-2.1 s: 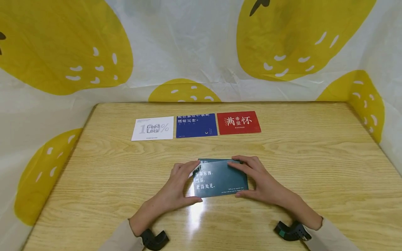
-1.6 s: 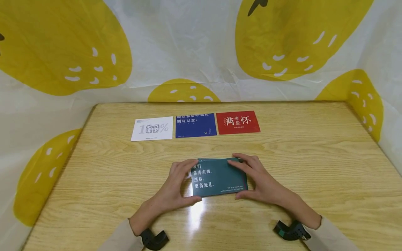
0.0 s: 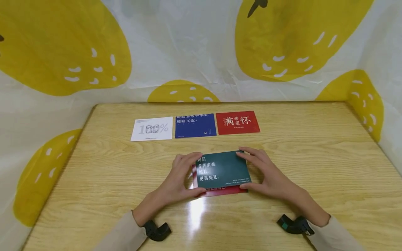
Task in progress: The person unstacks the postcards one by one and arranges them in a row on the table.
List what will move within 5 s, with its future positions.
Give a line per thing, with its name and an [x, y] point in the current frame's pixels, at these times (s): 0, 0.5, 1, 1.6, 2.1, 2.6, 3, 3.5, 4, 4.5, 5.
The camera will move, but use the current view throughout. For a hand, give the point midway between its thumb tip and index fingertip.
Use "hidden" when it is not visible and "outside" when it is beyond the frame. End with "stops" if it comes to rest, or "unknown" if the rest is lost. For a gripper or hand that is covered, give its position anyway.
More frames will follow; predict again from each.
green postcard with small white text: [222, 169] [204, 165] [200, 152] [236, 133] [258, 127] [270, 123] [274, 123] [277, 122] [278, 121] [280, 121] [282, 121]
left hand: [206, 176] [188, 169] [184, 157] [223, 133] [249, 126] [263, 122] [268, 122] [271, 122] [268, 122] [270, 121] [273, 121]
right hand: [242, 172] [225, 167] [220, 153] [258, 132] [279, 129] [290, 124] [293, 122] [296, 121] [297, 120] [298, 119] [301, 118]

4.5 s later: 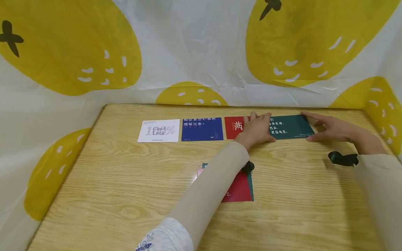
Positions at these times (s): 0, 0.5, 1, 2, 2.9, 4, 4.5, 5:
red postcard with small white text: [236, 188] [236, 188] [236, 188] [236, 188] [236, 188] [218, 190] stops
left hand: [279, 127] [283, 127] [283, 126] [246, 132] [205, 185] stops
right hand: [310, 125] [313, 125] [313, 125] [299, 131] [246, 180] [241, 188] stops

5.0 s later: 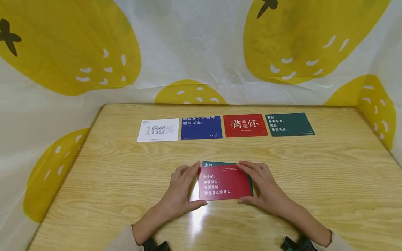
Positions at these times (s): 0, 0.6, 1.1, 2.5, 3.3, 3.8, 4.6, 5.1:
red postcard with small white text: [225, 182] [225, 184] [226, 185] [179, 169] [157, 163] [153, 162] stops
left hand: [208, 185] [208, 186] [209, 188] [162, 171] [143, 165] [139, 163] stops
right hand: [242, 184] [243, 184] [243, 186] [197, 170] [174, 165] [170, 163] [170, 163] [175, 164]

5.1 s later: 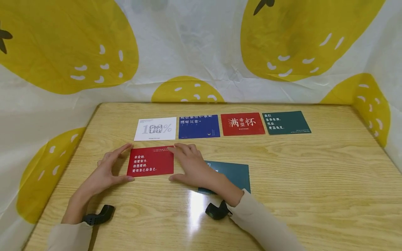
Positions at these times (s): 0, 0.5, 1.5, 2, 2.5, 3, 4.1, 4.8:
green postcard with small white text: [227, 175] [227, 175] [226, 185] [227, 192] [228, 193] [228, 194] [216, 165] [208, 154]
left hand: [134, 162] [187, 178] [211, 188] [214, 197] [215, 199] [212, 198] [199, 170] [192, 159]
right hand: [172, 163] [208, 169] [242, 189] [242, 196] [243, 199] [243, 204] [234, 173] [224, 160]

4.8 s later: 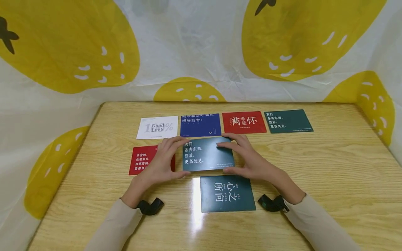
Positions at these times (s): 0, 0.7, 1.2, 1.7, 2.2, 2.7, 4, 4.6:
left hand: [193, 158] [191, 157] [191, 158] [191, 157] [191, 157] [204, 172] [213, 198] [213, 198]
right hand: [225, 159] [220, 158] [219, 159] [219, 158] [219, 158] [225, 157] [242, 198] [243, 197]

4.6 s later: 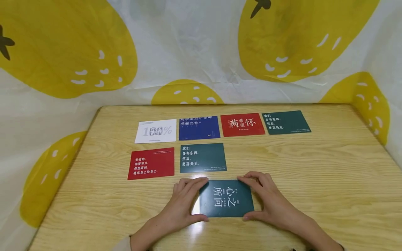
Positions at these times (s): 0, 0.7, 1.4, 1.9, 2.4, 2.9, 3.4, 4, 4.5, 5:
green postcard with four large characters: [226, 197] [226, 197] [226, 197] [225, 196] [225, 196] [228, 196] [237, 186] [251, 166] [255, 157] [254, 152]
left hand: [213, 201] [213, 200] [212, 200] [212, 199] [213, 200] [215, 200] [224, 189] [236, 168] [242, 158] [241, 154]
right hand: [243, 199] [247, 197] [249, 195] [248, 196] [248, 197] [247, 199] [254, 191] [269, 171] [272, 162] [270, 157]

